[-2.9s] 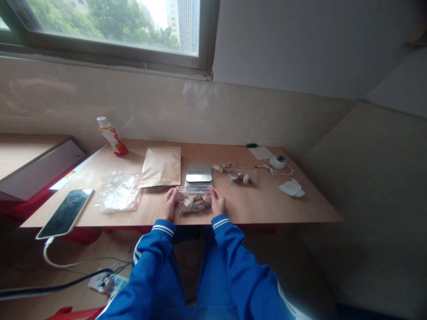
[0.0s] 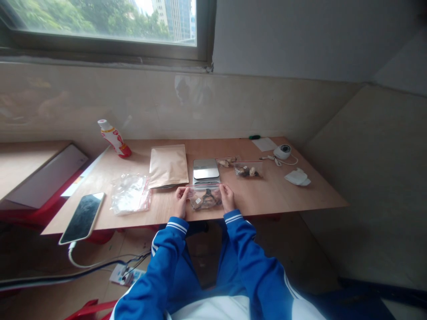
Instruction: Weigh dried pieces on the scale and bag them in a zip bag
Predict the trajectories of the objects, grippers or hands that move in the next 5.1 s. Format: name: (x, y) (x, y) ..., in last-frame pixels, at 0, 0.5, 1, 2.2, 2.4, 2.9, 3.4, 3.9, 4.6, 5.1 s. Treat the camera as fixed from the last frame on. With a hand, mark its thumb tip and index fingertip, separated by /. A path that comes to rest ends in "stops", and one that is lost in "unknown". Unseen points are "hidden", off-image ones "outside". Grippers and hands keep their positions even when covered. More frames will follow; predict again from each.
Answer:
right hand: (220, 185)/(217, 186) (217, 186)/(216, 186) (218, 186)/(218, 186) (217, 187)/(217, 187) (217, 186)/(217, 187) (215, 188)/(214, 188) (216, 187)/(215, 188) (214, 189)/(213, 188) (214, 189)/(214, 188) (210, 189)/(211, 189)

